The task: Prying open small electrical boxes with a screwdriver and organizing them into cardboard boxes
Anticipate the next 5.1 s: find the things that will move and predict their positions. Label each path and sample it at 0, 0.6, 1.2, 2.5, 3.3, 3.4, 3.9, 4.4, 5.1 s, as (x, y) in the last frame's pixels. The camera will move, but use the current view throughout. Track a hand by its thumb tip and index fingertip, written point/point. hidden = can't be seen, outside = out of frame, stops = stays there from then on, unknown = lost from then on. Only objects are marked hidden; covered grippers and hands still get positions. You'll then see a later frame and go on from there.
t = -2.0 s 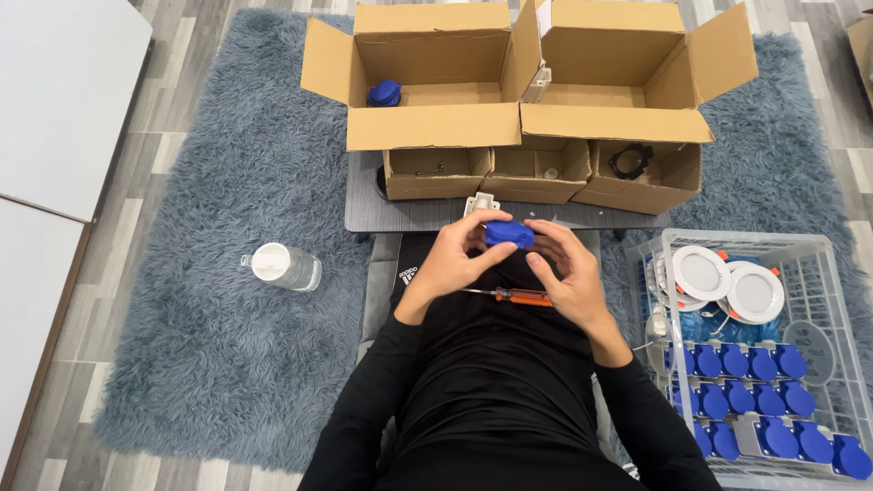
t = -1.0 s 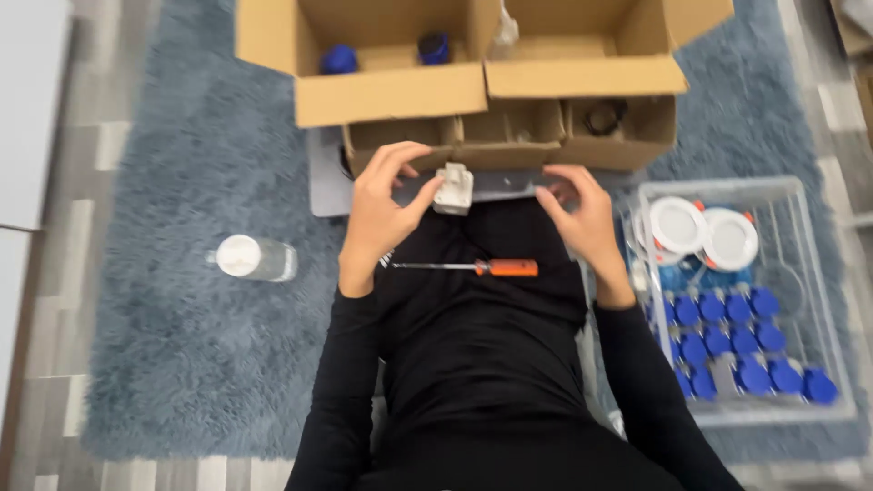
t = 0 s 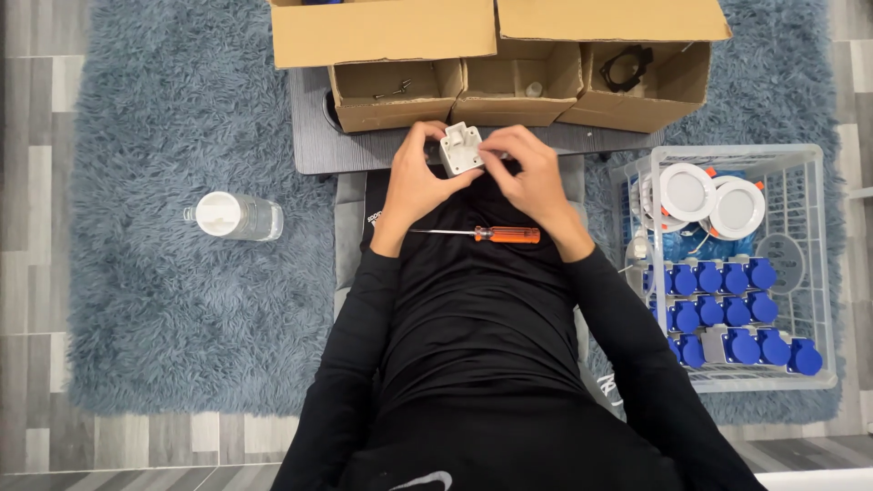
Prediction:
white plastic electrical box: (461, 149) (454, 157) (452, 158) stops
right hand: (482, 151)/(479, 150) (456, 143)/(449, 138) (459, 143)/(451, 139) (455, 149)/(448, 148) stops

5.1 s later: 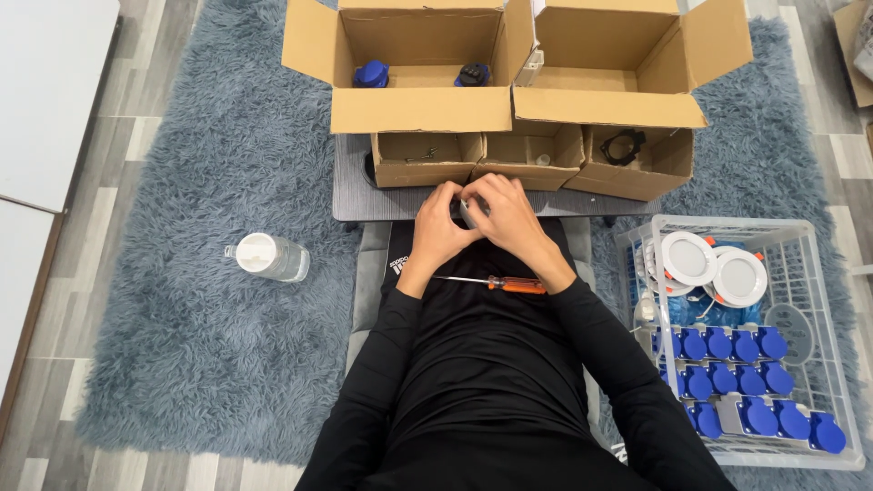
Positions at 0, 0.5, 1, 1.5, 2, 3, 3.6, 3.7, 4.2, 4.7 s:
left hand: (492, 229)/(464, 201) (492, 230)/(465, 200) (491, 230)/(464, 200) (489, 229)/(464, 200) (487, 228)/(463, 200) (487, 227)/(462, 201) (490, 230)/(464, 186) (493, 234)/(472, 184) (486, 231)/(472, 196) (487, 229)/(469, 200)

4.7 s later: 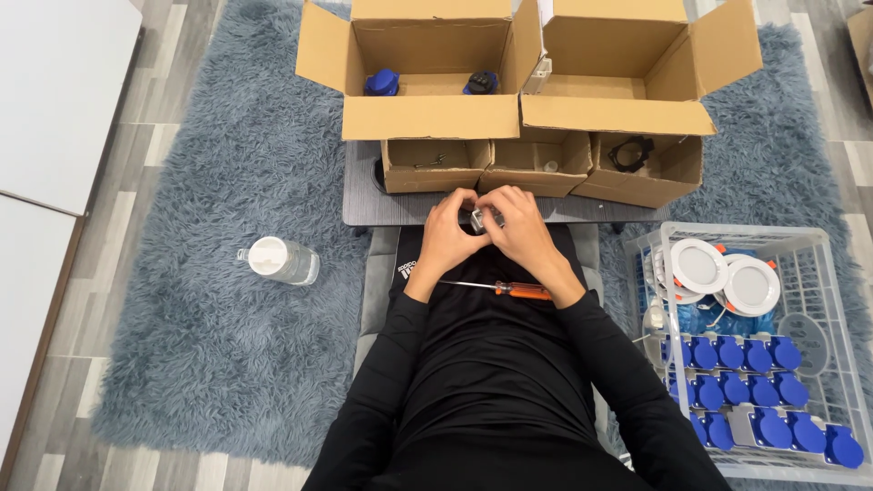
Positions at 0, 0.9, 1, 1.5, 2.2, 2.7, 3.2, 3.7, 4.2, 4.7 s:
white plastic electrical box: (480, 218) (481, 215) (481, 215) (482, 216) (485, 211) (481, 194) (489, 208) (498, 216) stops
left hand: (495, 234)/(477, 204) (497, 233)/(476, 204) (497, 233)/(477, 204) (498, 232)/(478, 202) (500, 233)/(476, 199) (501, 225)/(483, 171) (504, 234)/(486, 187) (512, 244)/(500, 189) stops
right hand: (483, 210)/(478, 208) (485, 209)/(480, 206) (484, 209)/(480, 206) (484, 208)/(479, 205) (493, 206)/(487, 203) (492, 181)/(491, 174) (508, 196)/(502, 191) (525, 199)/(523, 191) stops

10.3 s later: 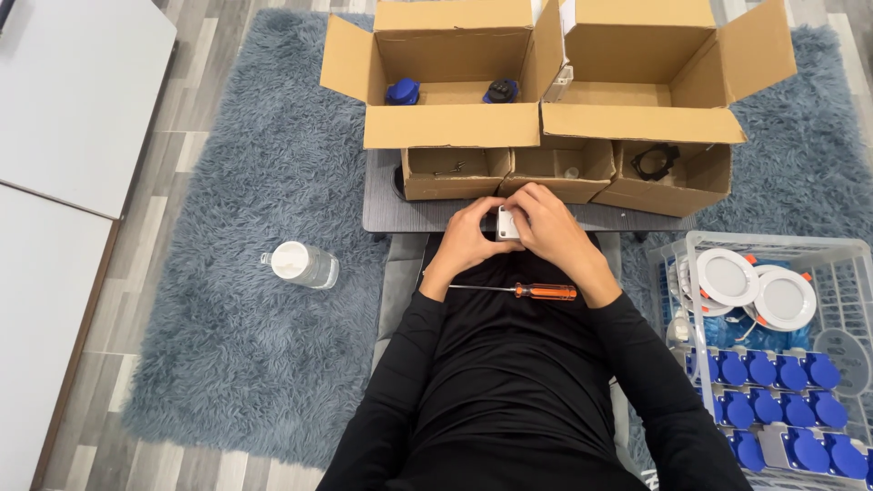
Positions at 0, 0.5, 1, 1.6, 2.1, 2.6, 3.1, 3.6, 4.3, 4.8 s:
right hand: (515, 209)/(510, 208) (514, 208)/(511, 209) (515, 208)/(511, 209) (514, 209)/(510, 208) (516, 208)/(510, 208) (516, 206)/(509, 206) (516, 210)/(511, 208) (516, 211)/(511, 208) (530, 224)/(523, 223) (549, 224)/(541, 221)

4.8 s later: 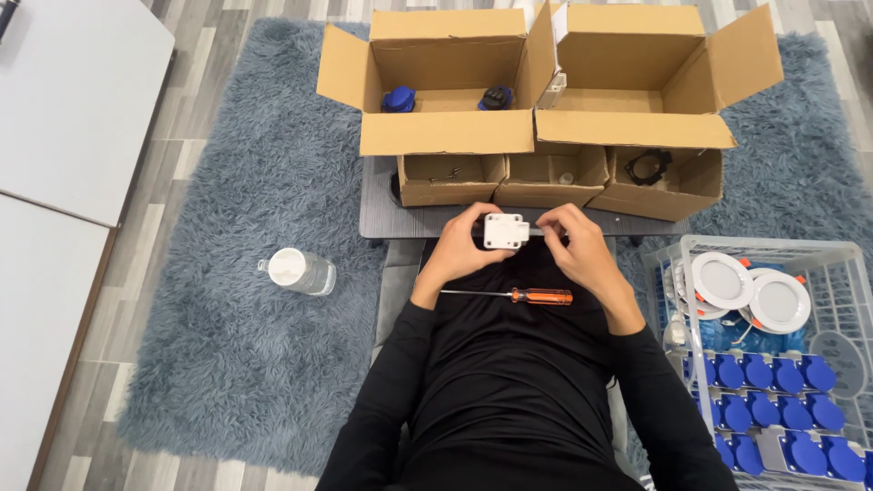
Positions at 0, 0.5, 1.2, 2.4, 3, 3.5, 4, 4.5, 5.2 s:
white plastic electrical box: (505, 232) (503, 242) (522, 239) (518, 236) (518, 242) (520, 241) (534, 212) (564, 97) (546, 110)
left hand: (509, 259)/(500, 215) (499, 233)/(504, 214) (517, 260)/(510, 214) (508, 240)/(509, 202) (501, 231)/(519, 215) (522, 258)/(516, 204) (520, 254)/(510, 198) (525, 251)/(523, 218) (519, 248)/(518, 228)
right hand: (546, 227)/(538, 225) (532, 230)/(527, 227) (521, 261)/(525, 221) (529, 259)/(532, 211) (523, 264)/(520, 231) (535, 255)/(536, 213) (542, 213)/(546, 183) (546, 102)/(571, 84) (735, 231)/(759, 214)

